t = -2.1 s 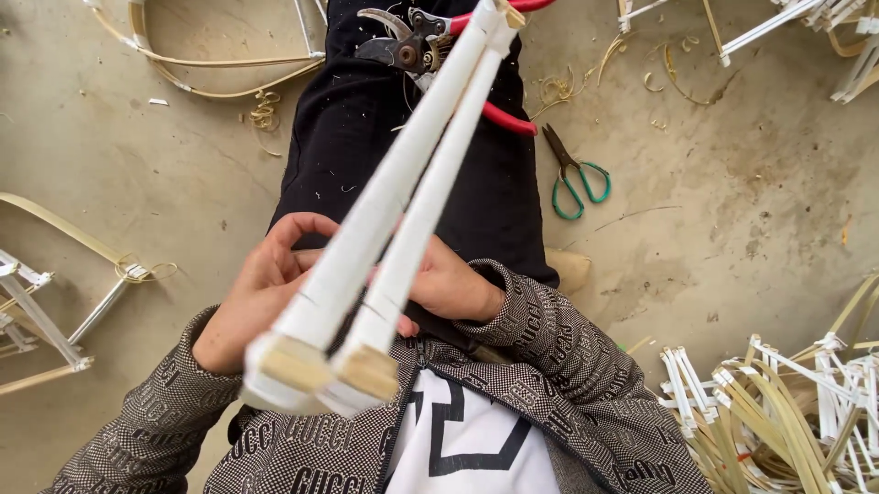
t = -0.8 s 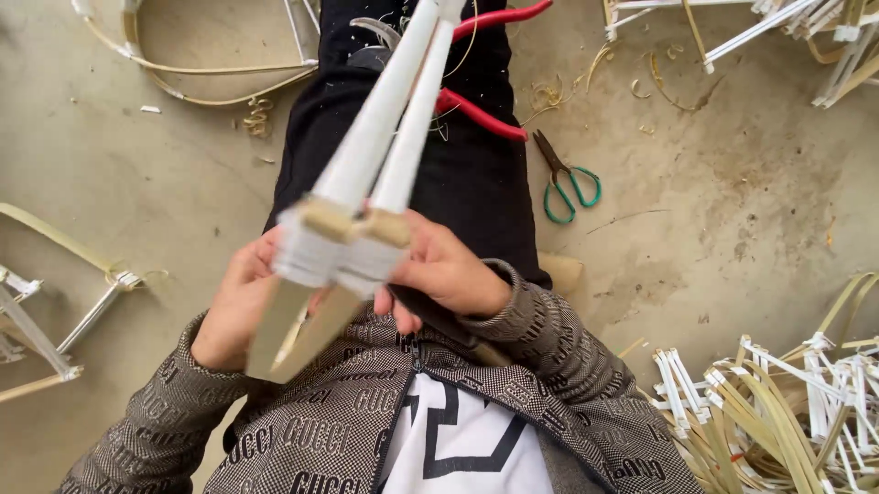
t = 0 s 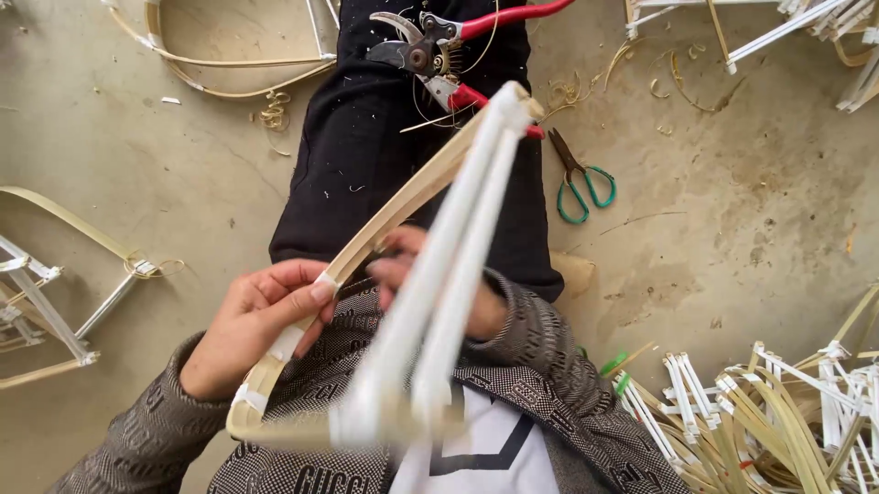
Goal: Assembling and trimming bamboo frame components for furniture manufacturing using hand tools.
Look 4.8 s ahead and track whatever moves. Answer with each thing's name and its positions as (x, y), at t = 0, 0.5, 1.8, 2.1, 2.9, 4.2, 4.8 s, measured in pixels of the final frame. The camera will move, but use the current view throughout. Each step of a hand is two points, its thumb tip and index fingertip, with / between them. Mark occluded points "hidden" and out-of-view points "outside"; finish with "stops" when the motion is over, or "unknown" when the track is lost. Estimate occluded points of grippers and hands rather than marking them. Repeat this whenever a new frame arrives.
U-shaped bamboo frame with white crossbars: (378, 288) (417, 297) (394, 276) (400, 283) (396, 277) (417, 337) (502, 328)
knife with wooden handle: (384, 293) (424, 325) (407, 293) (413, 315) (402, 312) (394, 309) (399, 283)
left hand: (323, 289)/(342, 282) (335, 264)/(353, 255) (330, 274)/(344, 267) (330, 272)/(344, 264) (332, 274)/(345, 266) (332, 291)/(351, 298) (361, 260)/(384, 262)
right hand: (375, 272)/(370, 251) (361, 280)/(354, 241) (370, 264)/(355, 248) (365, 274)/(349, 249) (368, 276)/(352, 248) (378, 289)/(370, 263) (389, 291)/(392, 235)

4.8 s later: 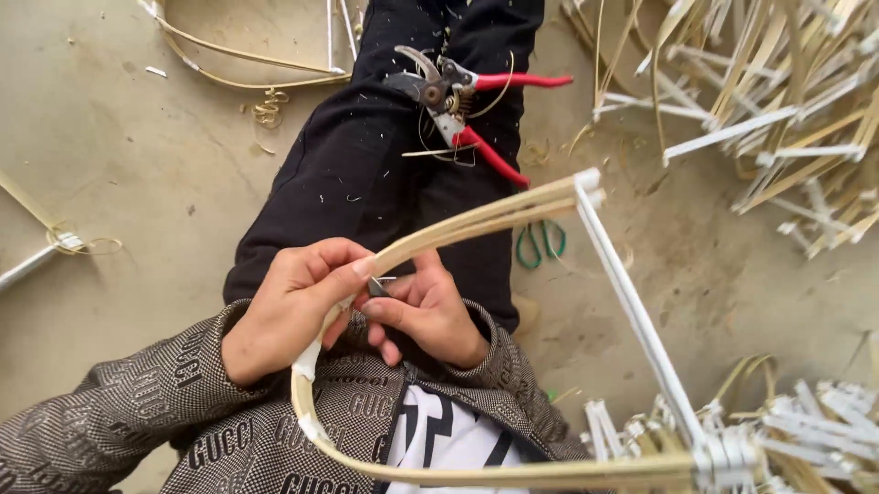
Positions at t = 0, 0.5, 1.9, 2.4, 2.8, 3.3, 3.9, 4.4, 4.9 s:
U-shaped bamboo frame with white crossbars: (481, 350) (419, 374) (421, 379) (493, 361) (447, 377) (451, 378) (366, 398) (446, 377) (373, 395)
knife with wooden handle: (385, 295) (456, 284) (461, 290) (397, 330) (446, 310) (424, 332) (429, 322) (403, 334) (443, 320)
left hand: (359, 265)/(376, 272) (309, 313)/(330, 321) (317, 325)/(329, 340) (355, 298)/(375, 304) (324, 316)/(339, 325) (366, 293)/(392, 294) (303, 348)/(328, 341) (364, 305)/(391, 298) (302, 348)/(328, 339)
right hand: (376, 301)/(384, 248) (440, 272)/(439, 247) (448, 277)/(444, 245) (390, 319)/(391, 265) (435, 284)/(424, 257) (418, 305)/(411, 252) (427, 296)/(417, 279) (398, 313)/(401, 294) (438, 288)/(435, 269)

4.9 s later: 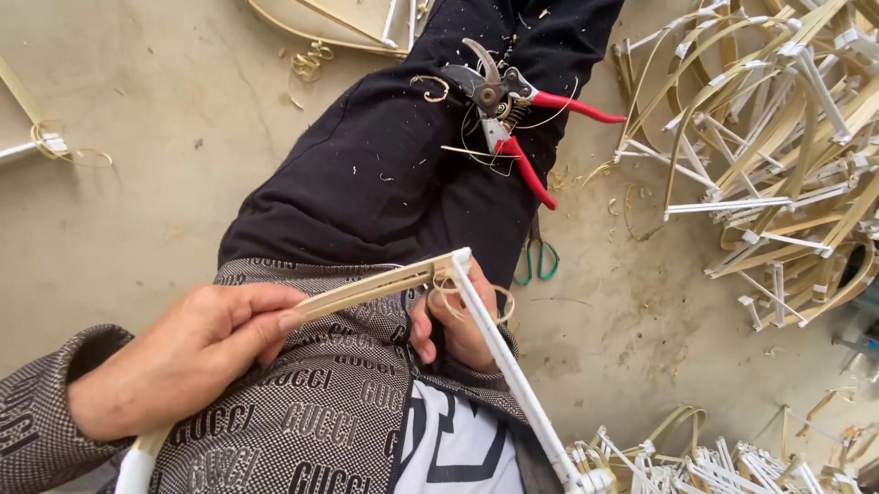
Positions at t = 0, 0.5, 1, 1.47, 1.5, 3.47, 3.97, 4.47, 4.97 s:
U-shaped bamboo frame with white crossbars: (350, 384) (410, 377) (345, 390) (387, 386) (387, 386) (341, 275) (368, 237) (421, 164) outside
knife with wooden handle: (434, 322) (408, 329) (438, 336) (417, 338) (418, 338) hidden hidden hidden (445, 272)
left hand: (287, 321)/(312, 317) (347, 294)/(370, 291) (284, 326)/(312, 322) (379, 296)/(408, 291) (377, 296)/(406, 290) (267, 237)/(281, 224) unknown
right hand: (437, 290)/(436, 271) (407, 304)/(408, 274) (436, 295)/(432, 290) (414, 307)/(408, 295) (414, 308)/(411, 293) (397, 316)/(433, 260) unknown

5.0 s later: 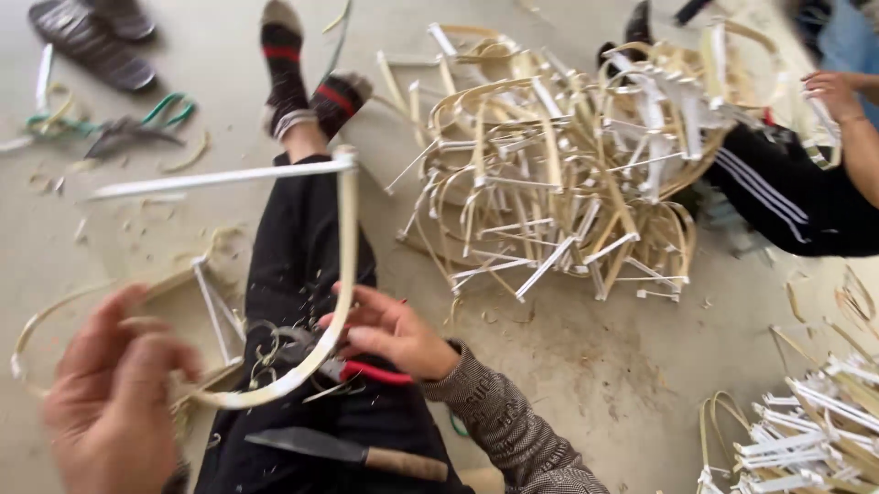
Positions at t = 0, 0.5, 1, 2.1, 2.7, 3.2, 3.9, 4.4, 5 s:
U-shaped bamboo frame with white crossbars: (247, 274) (375, 300) (297, 306) hidden hidden hidden hidden hidden hidden
U-shaped bamboo frame with white crossbars: (124, 336) (124, 336) (124, 336) (131, 366) (82, 354) (193, 351) (180, 439) outside outside
red-handled pruning shears: (334, 357) (334, 357) (334, 357) (334, 357) (334, 357) (334, 357) (334, 357) (342, 334) (352, 374)
left hand: (154, 343)/(140, 295) (313, 423)/(343, 389) (215, 385)/(233, 344) (170, 404)/(189, 392) (29, 436)/(82, 425) outside/(62, 334) (125, 348)/(131, 315) (235, 400)/(257, 365) (293, 405)/(315, 385)
right hand: (356, 336)/(337, 287) (354, 326)/(348, 301) (383, 329)/(370, 312) (351, 385)/(334, 367) (335, 365)/(320, 345) (329, 424)/(317, 370) (308, 464)/(278, 414) (362, 375)/(349, 311) (375, 379)/(354, 339)

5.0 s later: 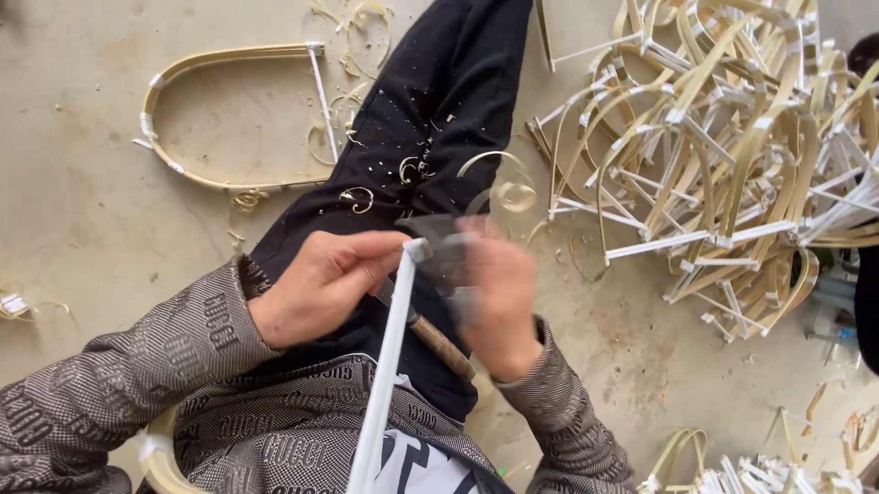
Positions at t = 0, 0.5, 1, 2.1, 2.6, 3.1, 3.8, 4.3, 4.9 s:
U-shaped bamboo frame with white crossbars: (282, 398) (272, 396) (280, 401) (282, 385) (275, 392) (257, 400) (270, 397) (188, 262) (236, 247)
knife with wooden handle: (412, 322) (412, 322) (412, 322) (412, 322) (412, 322) (412, 322) (412, 322) (412, 322) (397, 275)
red-handled pruning shears: (453, 258) (444, 286) (437, 276) (476, 247) (464, 263) (433, 295) (433, 297) (461, 186) (438, 167)
left hand: (389, 258)/(415, 250) (386, 272)/(416, 256) (386, 278)/(416, 260) (394, 258)/(417, 235) (374, 266)/(394, 243) (378, 292)/(408, 271) (382, 295)/(410, 271) (291, 174)/(311, 204) (265, 148)/(301, 143)
right hand: (471, 276)/(485, 229) (420, 314)/(444, 238) (425, 276)/(429, 247) (427, 272)/(451, 222) (454, 267)/(465, 221) (412, 314)/(421, 246) (409, 312)/(418, 254) (432, 218)/(476, 171) (400, 294)/(396, 244)

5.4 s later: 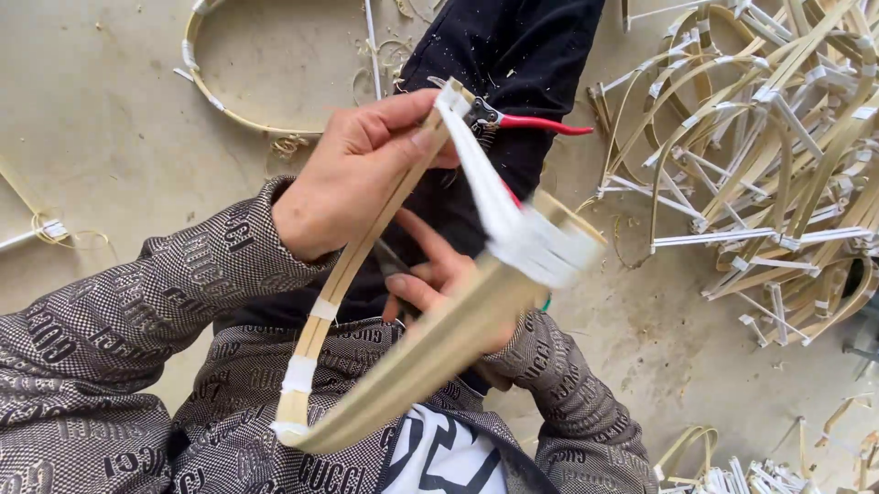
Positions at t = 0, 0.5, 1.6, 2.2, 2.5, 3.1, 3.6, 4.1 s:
U-shaped bamboo frame with white crossbars: (412, 274) (446, 175) (440, 307) (431, 327) (451, 323) (415, 326) (403, 321) (396, 311)
knife with wooden handle: (405, 288) (484, 278) (532, 286) (521, 296) (465, 320) (492, 313) (498, 315) (504, 313)
left hand: (439, 133)/(469, 107) (386, 250)/(402, 278) (360, 259)/(383, 258) (349, 276)/(371, 280) (359, 259)/(378, 261) (337, 271)/(361, 270) (333, 269)/(355, 266) (330, 266)/(350, 261)
right hand: (399, 281)/(393, 231) (460, 226)/(455, 204) (500, 232)/(494, 194) (474, 255)/(458, 236) (415, 278)/(410, 239) (440, 264)/(426, 238) (443, 267)/(425, 231) (437, 261)/(417, 226)

